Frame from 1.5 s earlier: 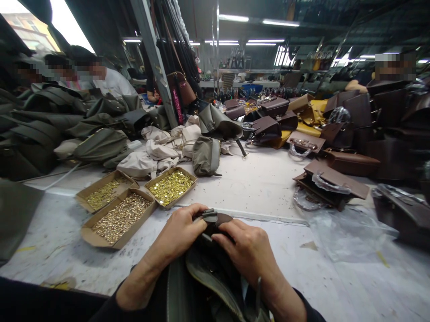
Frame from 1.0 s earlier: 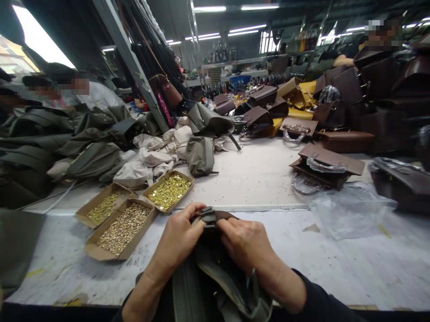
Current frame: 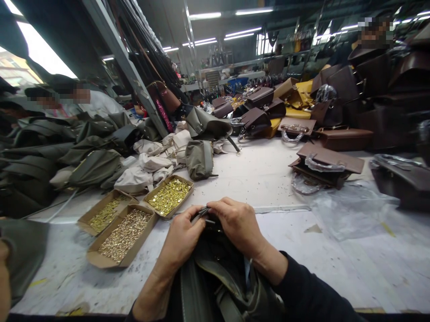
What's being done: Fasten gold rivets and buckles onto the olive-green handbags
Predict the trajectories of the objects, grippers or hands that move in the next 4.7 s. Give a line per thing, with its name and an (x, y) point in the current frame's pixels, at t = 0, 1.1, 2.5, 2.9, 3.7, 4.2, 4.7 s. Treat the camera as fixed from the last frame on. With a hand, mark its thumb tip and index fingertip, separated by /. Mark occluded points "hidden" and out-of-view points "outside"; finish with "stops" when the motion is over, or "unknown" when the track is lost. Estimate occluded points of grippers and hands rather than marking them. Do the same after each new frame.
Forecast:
olive-green handbag: (212, 279) (222, 265) (218, 265) (221, 270) stops
left hand: (205, 218)/(211, 212) (210, 217)/(210, 213) (210, 218)/(211, 211) (209, 224)/(212, 217) (210, 218)/(211, 215) (203, 231)/(213, 216) (200, 238)/(206, 228)
right hand: (213, 211)/(207, 209) (213, 213)/(208, 209) (215, 218)/(214, 221) (216, 224)/(214, 226) (218, 217)/(219, 223) (219, 224)/(216, 220) (220, 226)/(206, 220)

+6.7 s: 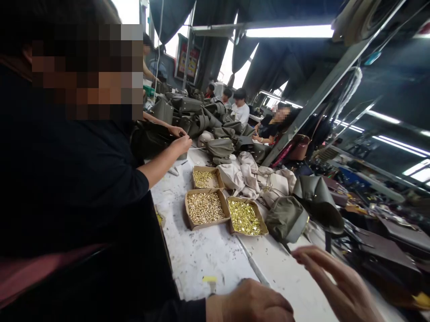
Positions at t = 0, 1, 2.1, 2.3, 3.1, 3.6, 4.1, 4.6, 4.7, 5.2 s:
gold rivet cap: hidden hidden hidden (218, 200) outside outside hidden hidden hidden outside
left hand: outside (177, 144)/(184, 148) (192, 146)/(190, 147) (197, 153)/(198, 146) outside outside outside outside outside outside
right hand: (291, 251)/(286, 255) (209, 217)/(208, 219) (211, 211)/(207, 211) (219, 203)/(215, 202) outside outside outside outside outside outside

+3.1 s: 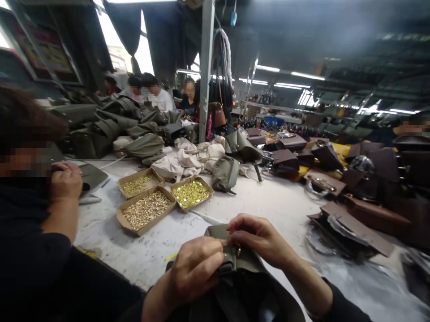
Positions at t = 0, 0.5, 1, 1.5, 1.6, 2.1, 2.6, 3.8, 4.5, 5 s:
olive-green handbag: (239, 288) (254, 302) (256, 306) (256, 305) (256, 305) (252, 307) (255, 311) (248, 301) (235, 307) (242, 293)
gold rivet cap: (229, 235) (239, 260) hidden hidden hidden (239, 264) hidden hidden hidden hidden
left hand: (223, 274)/(229, 266) (226, 267)/(234, 269) (228, 268)/(241, 271) (234, 283)/(237, 270) (234, 282)/(237, 269) (227, 272)/(228, 276) (230, 275)/(227, 280) (220, 279)/(228, 280) (230, 279)/(236, 277) (228, 241)/(235, 237)
right hand: (233, 235)/(230, 233) (245, 259)/(242, 265) (248, 261)/(242, 271) (247, 263)/(241, 275) (247, 264)/(241, 273) (243, 267)/(235, 266) (244, 273)/(239, 272) (246, 266)/(240, 274) (242, 265)/(245, 276) (240, 231)/(236, 233)

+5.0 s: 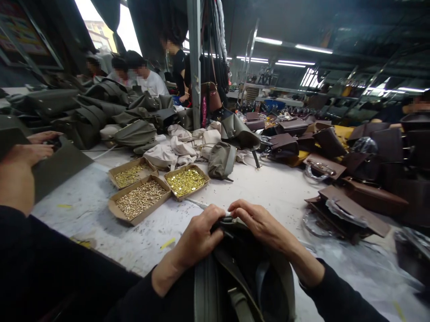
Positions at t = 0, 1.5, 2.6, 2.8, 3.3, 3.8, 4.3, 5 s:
olive-green handbag: (234, 279) (230, 269) (227, 279) (218, 283) (217, 286) (243, 283) (227, 262) (226, 257)
left hand: (221, 229)/(227, 224) (228, 212)/(236, 210) (235, 217)/(239, 202) (234, 224)/(244, 207) (224, 219)/(235, 217) (187, 278)/(174, 285) (215, 219)/(212, 226) (236, 215)/(237, 218)
right hand: (232, 219)/(229, 221) (233, 206)/(233, 212) (242, 243)/(241, 240) outside/(230, 302) outside (272, 227)/(258, 217) (248, 219)/(248, 204) (252, 222)/(264, 197)

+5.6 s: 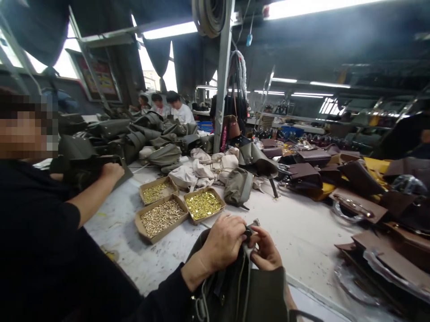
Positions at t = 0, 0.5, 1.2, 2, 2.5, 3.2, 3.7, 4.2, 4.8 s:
olive-green handbag: (235, 286) (239, 291) (243, 251) hidden hidden (226, 287) (249, 304) (251, 307) (250, 309)
gold rivet post: hidden hidden hidden hidden (148, 190) (235, 263) (259, 268) stops
left hand: (243, 238)/(247, 238) (237, 237)/(239, 239) (244, 251)/(238, 252) unknown
right hand: (249, 254)/(254, 230) (251, 247)/(250, 233) (190, 201)/(182, 199) (148, 206)/(152, 202) (146, 192)/(147, 192) (232, 264)/(233, 265) (260, 273)/(263, 272) (263, 277)/(262, 277) (262, 278)/(261, 276)

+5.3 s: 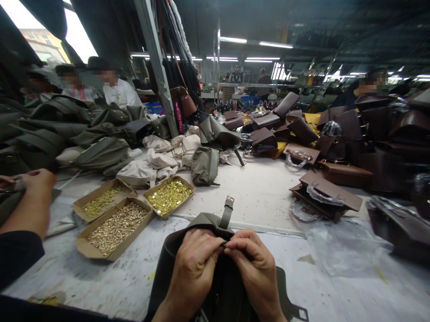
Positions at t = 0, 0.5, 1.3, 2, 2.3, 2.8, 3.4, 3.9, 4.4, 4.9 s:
olive-green handbag: (222, 282) (223, 281) (222, 282) (222, 284) (222, 285) (224, 280) (223, 281) (226, 276) (217, 281) (212, 292)
left hand: (218, 244)/(226, 248) (214, 245)/(228, 243) (214, 249)/(220, 250) (214, 249)/(222, 252) (206, 250)/(212, 251) (220, 230)/(224, 226) (206, 222)/(208, 223) (219, 220)/(211, 229) (209, 216)/(205, 232) (204, 221)/(206, 233)
right hand: (228, 248)/(227, 250) (231, 247)/(229, 250) (228, 246)/(226, 250) (227, 249)/(228, 249) (231, 250)/(227, 248) (233, 236)/(234, 238) (226, 231)/(225, 231) (230, 237)/(227, 237) (213, 239)/(210, 240) (210, 244)/(207, 247)

